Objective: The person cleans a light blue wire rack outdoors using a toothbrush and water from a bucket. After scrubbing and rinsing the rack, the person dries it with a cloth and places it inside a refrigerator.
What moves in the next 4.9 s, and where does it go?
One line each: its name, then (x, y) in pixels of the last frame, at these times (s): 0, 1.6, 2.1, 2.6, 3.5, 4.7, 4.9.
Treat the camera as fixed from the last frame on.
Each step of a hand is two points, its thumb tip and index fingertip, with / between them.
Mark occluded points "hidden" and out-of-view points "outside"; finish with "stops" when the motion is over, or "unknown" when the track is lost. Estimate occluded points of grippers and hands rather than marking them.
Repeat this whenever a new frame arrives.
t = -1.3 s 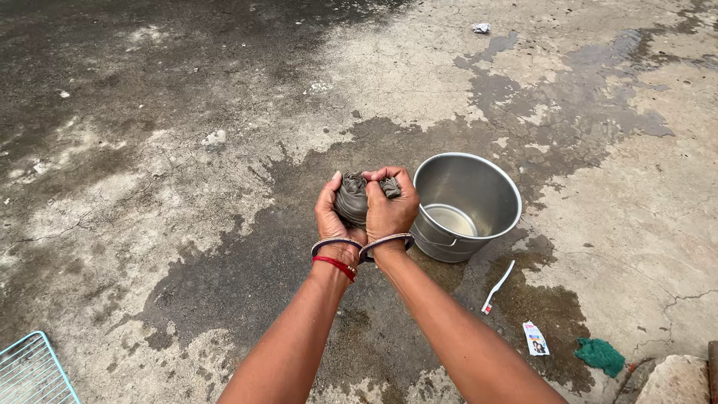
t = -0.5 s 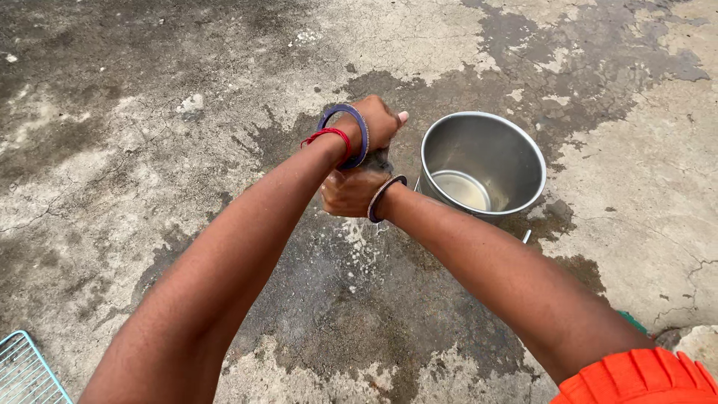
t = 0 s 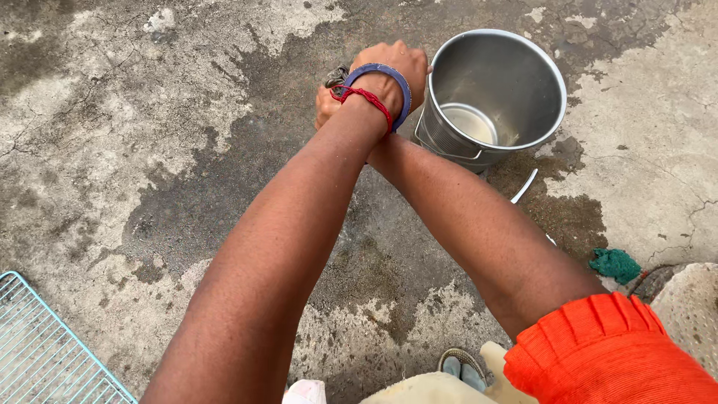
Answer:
grey cloth: (337, 81) (275, 104) (310, 160) (184, 154) outside outside hidden
light blue wire rack: (45, 353) (45, 353) (45, 353) (45, 353) (22, 400) (73, 157) (421, 48)
left hand: (420, 71)/(406, 78) (205, 115)/(212, 115) (276, 178)/(272, 117) unknown
right hand: (322, 116)/(333, 119) (303, 41)/(331, 39) unknown

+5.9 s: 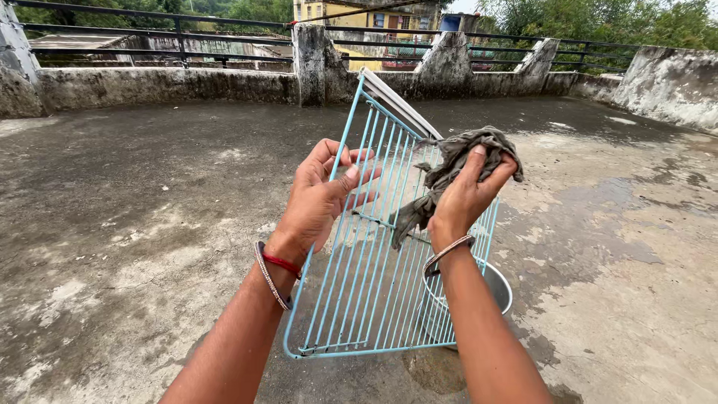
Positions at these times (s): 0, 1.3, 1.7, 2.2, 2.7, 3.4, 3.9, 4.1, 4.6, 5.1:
grey cloth: (462, 166) (453, 184) (355, 200) (376, 154) (391, 134) outside outside outside hidden hidden
light blue wire rack: (387, 230) (401, 242) (378, 242) (357, 238) (333, 165) outside outside outside hidden hidden
left hand: (359, 170)/(348, 164) (303, 213)/(307, 183) (335, 156)/(346, 153) (356, 157)/(360, 142) (290, 146)/(307, 138) outside outside outside outside unknown
right hand: (478, 149)/(489, 146) (424, 190)/(473, 160) (340, 221)/(356, 188) (372, 170)/(375, 157) (387, 125)/(393, 130) outside outside outside unknown

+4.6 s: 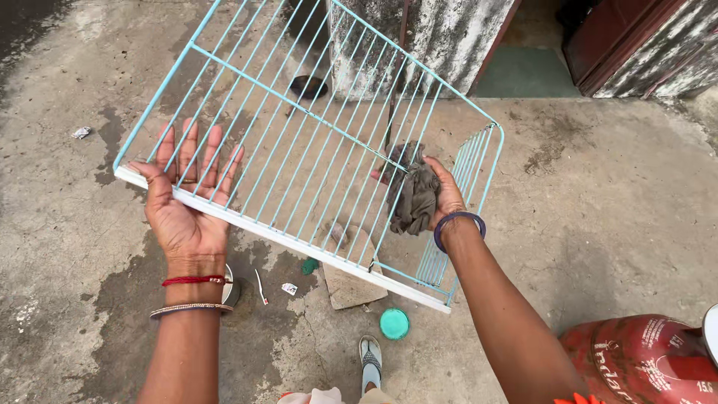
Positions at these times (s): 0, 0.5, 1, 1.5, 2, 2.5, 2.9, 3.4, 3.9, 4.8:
grey cloth: (412, 193) (450, 163) (458, 118) (672, 121) (670, 56) outside outside outside outside outside
light blue wire rack: (314, 146) (404, 126) (445, 107) (562, 40) (652, 23) outside outside outside outside outside
left hand: (130, 167)/(168, 128) (410, 203)/(386, 157) (445, 174)/(435, 138) (565, 103)/(552, 67) (629, 55)/(620, 36) outside outside outside outside outside
right hand: (424, 154)/(398, 159) (467, 129)/(446, 134) (454, 131)/(465, 97) (702, 99)/(683, 100) (715, 33)/(692, 38) outside outside outside unknown

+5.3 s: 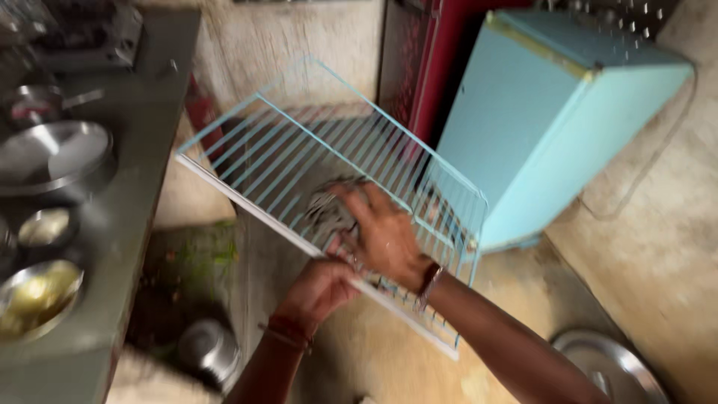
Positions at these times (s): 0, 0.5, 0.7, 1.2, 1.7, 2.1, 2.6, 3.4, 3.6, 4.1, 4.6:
grey cloth: (332, 211) (355, 17) (319, 34) (474, 4) (444, 30) (537, 5) (485, 26) (611, 9) (612, 10) (585, 23) (669, 28)
light blue wire rack: (342, 191) (329, 18) (344, 7) outside outside outside outside outside outside outside outside
left hand: (353, 275)/(354, 225) (327, 61)/(338, 42) (338, 28)/(348, 29) outside outside outside outside outside outside outside outside
right hand: (344, 229)/(341, 184) outside outside outside outside outside outside outside outside outside outside

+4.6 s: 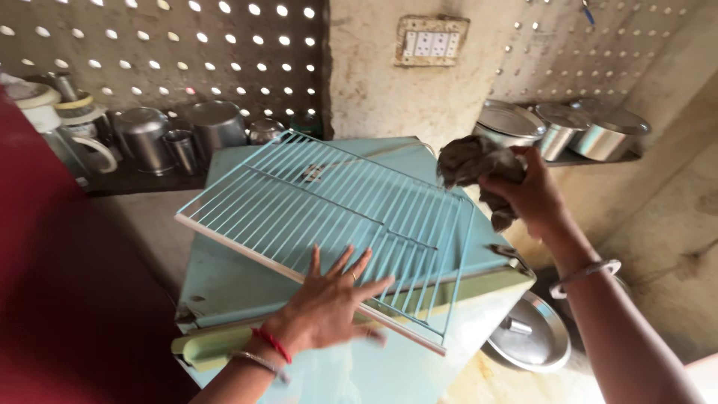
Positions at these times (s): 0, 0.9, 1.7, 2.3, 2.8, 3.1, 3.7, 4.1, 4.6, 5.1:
grey cloth: (479, 168) (631, 74) outside outside (326, 242) (357, 247) stops
light blue wire rack: (342, 230) (516, 55) hidden hidden hidden hidden hidden hidden hidden hidden
light blue refrigerator door: (381, 353) (381, 353) (381, 353) (381, 353) (381, 353) (381, 353) (381, 353) outside outside outside
left hand: (376, 323)/(384, 268) outside unknown
right hand: (480, 183)/(502, 153) outside unknown

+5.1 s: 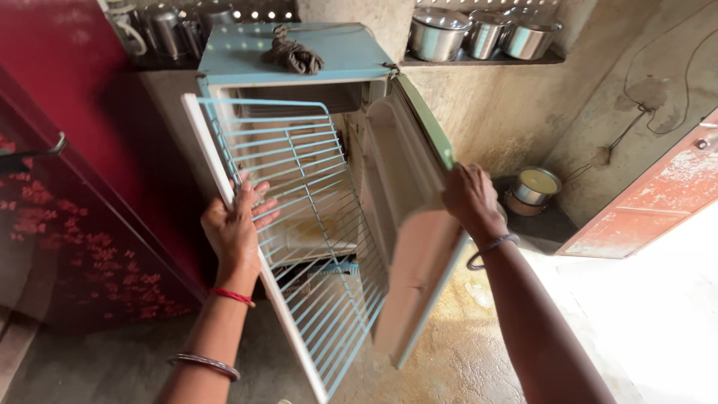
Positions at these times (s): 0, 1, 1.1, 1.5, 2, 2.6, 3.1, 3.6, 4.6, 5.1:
light blue wire rack: (303, 230) (272, 130) (280, 127) (305, 126) (304, 123) (298, 119) (299, 121) stops
light blue refrigerator door: (415, 219) (392, 90) stops
left hand: (246, 182)/(248, 174) (221, 127)/(223, 129) (233, 130)/(232, 132) (276, 133)/(263, 136) (275, 143)/(266, 145) (272, 137)/(263, 142) (275, 138)/(265, 143) stops
right hand: (452, 187)/(453, 183) (351, 152)/(350, 155) (357, 142)/(356, 143) (372, 125)/(368, 128) (360, 115)/(358, 116) (350, 112)/(348, 116) (352, 117)/(352, 120) (355, 130)/(355, 133) (359, 137)/(355, 136) (362, 137)/(358, 136)

